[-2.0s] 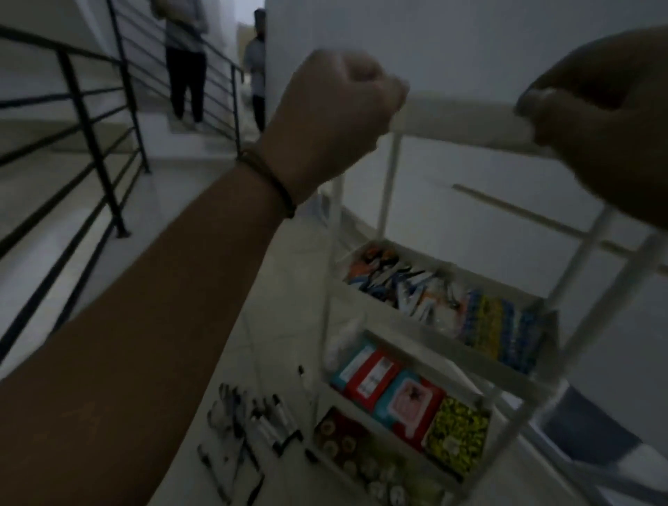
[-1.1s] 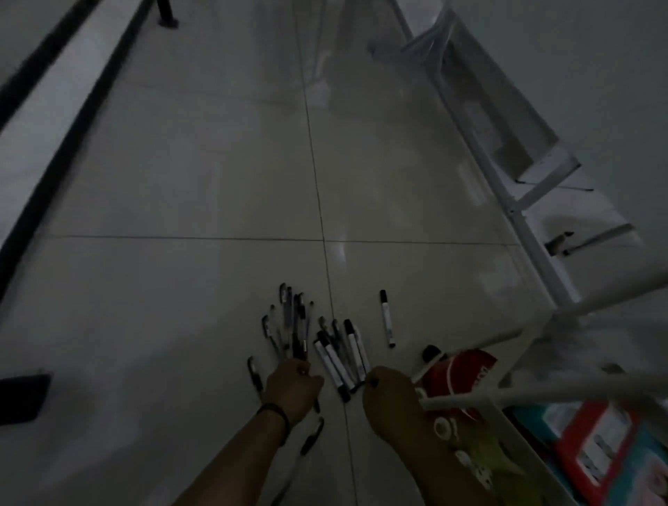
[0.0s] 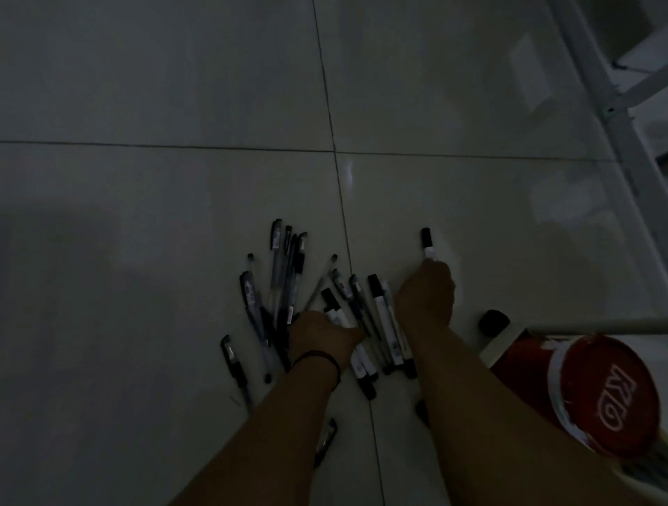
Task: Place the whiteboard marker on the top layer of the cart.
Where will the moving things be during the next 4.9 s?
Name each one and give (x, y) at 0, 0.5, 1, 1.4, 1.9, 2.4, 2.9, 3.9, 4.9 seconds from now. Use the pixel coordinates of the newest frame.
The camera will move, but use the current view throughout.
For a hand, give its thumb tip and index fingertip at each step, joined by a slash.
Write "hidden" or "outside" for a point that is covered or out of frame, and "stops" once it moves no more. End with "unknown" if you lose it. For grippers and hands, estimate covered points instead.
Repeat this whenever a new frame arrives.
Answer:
pair of white whiteboard markers: (349, 342) (342, 347) (329, 354) (321, 398) outside hidden hidden hidden hidden
bunch of white whiteboard markers: (388, 321) (390, 318) (386, 350) (381, 447) outside hidden hidden hidden hidden
left hand: (355, 329)/(348, 333) (350, 327)/(338, 337) (336, 327)/(336, 349) (349, 353)/(355, 371) outside unknown
right hand: (427, 275)/(431, 261) (375, 303)/(387, 311) (381, 332)/(383, 350) (363, 404)/(352, 421) outside unknown

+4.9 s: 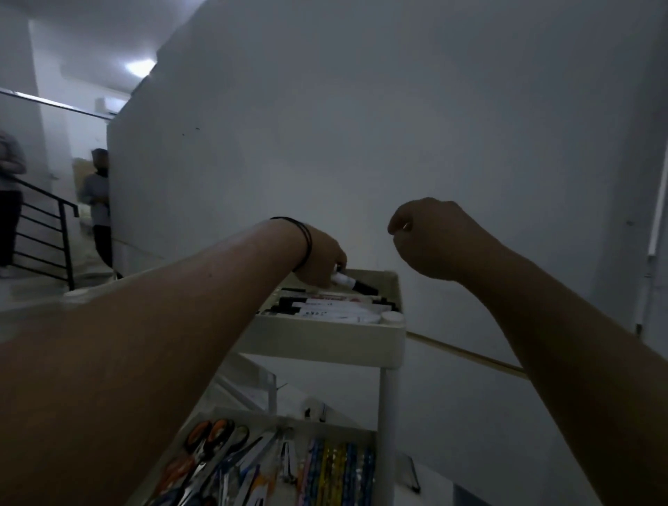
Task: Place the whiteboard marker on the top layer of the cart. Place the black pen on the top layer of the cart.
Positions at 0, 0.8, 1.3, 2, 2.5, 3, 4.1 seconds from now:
pair of white whiteboard markers: (342, 281) (325, 289) (333, 291) (333, 291) hidden hidden hidden
left hand: (344, 280)/(337, 274) (290, 265)/(278, 276) (305, 269)/(299, 278) (315, 254)/(299, 266) (303, 215)/(287, 227) outside outside
right hand: (402, 227)/(388, 226) (364, 258)/(353, 262) (336, 269)/(364, 289) (361, 255)/(362, 253) (353, 234)/(372, 242) outside outside

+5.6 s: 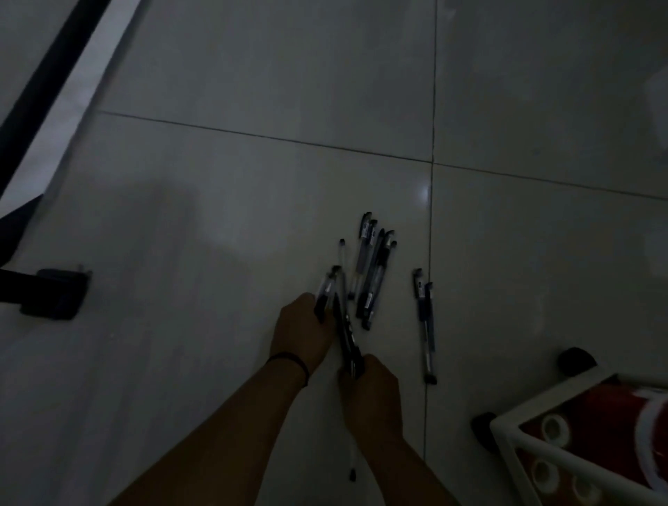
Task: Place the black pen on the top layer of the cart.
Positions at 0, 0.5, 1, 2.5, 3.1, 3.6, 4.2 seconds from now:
small bunch of black pens: (322, 305) (302, 381) outside hidden hidden hidden hidden
bunch of black pens: (352, 370) (414, 447) hidden hidden hidden hidden hidden
left hand: (327, 303)/(318, 321) (318, 365)/(315, 369) outside unknown
right hand: (347, 364)/(347, 380) (396, 438)/(390, 420) outside unknown

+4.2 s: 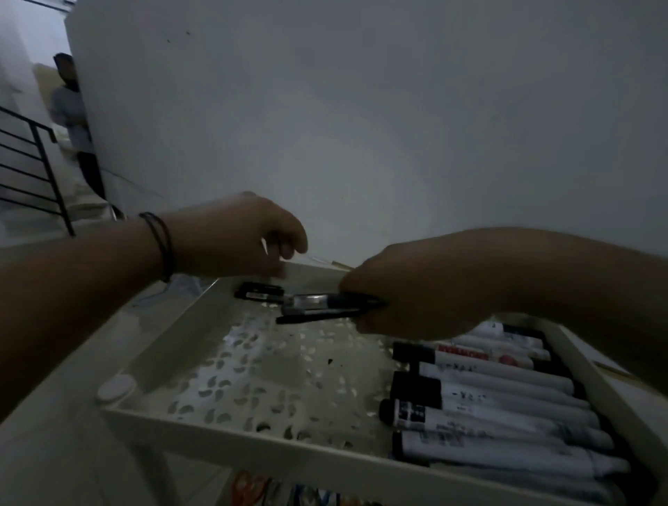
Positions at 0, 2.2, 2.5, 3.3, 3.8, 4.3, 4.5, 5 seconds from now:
left hand: (295, 269)/(313, 255) outside outside outside outside outside outside outside
right hand: (347, 313)/(358, 318) outside outside outside outside outside outside outside

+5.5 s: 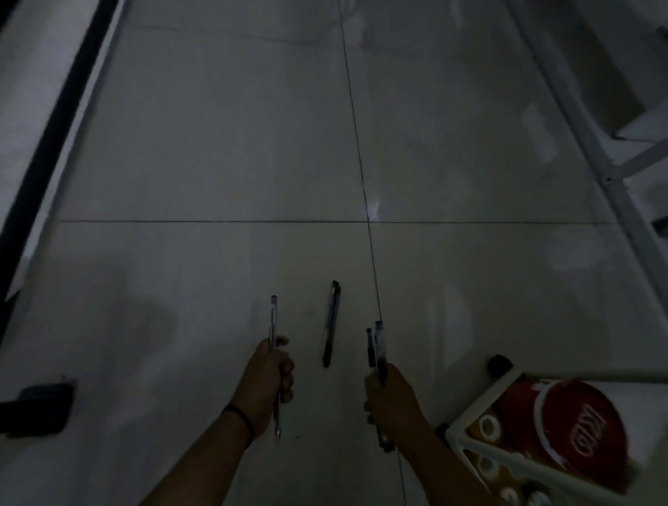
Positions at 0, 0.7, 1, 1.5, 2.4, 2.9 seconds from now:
bunch of clear black-capped pens: (276, 365) outside hidden hidden hidden hidden
large bunch of black pens: (380, 384) outside hidden hidden hidden hidden
right hand: (367, 373)/(364, 379) outside unknown

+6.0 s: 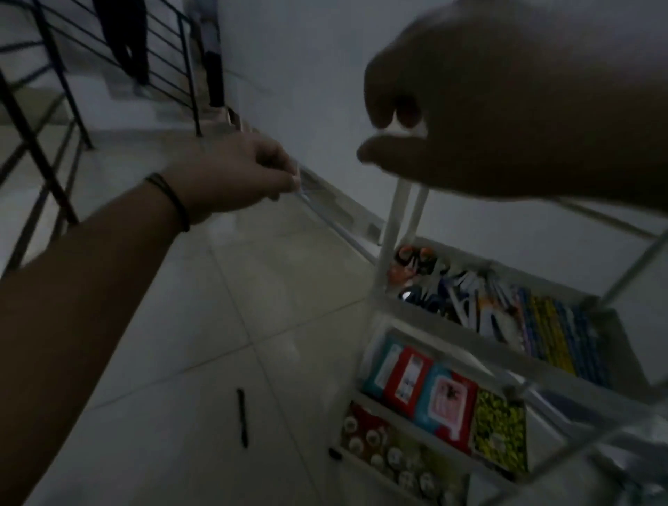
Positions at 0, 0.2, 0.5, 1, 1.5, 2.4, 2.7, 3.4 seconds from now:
pair of black pens: (242, 417) (242, 417) (242, 417) (242, 417) (240, 416) (224, 375) (242, 352) (449, 108)
left hand: (301, 172)/(299, 173) (253, 309)/(249, 311) (218, 399)/(214, 404) (231, 432)/(223, 432) (245, 428)/(236, 435) (228, 387)/(235, 383) (242, 351)/(258, 351) (460, 106)/(492, 157)

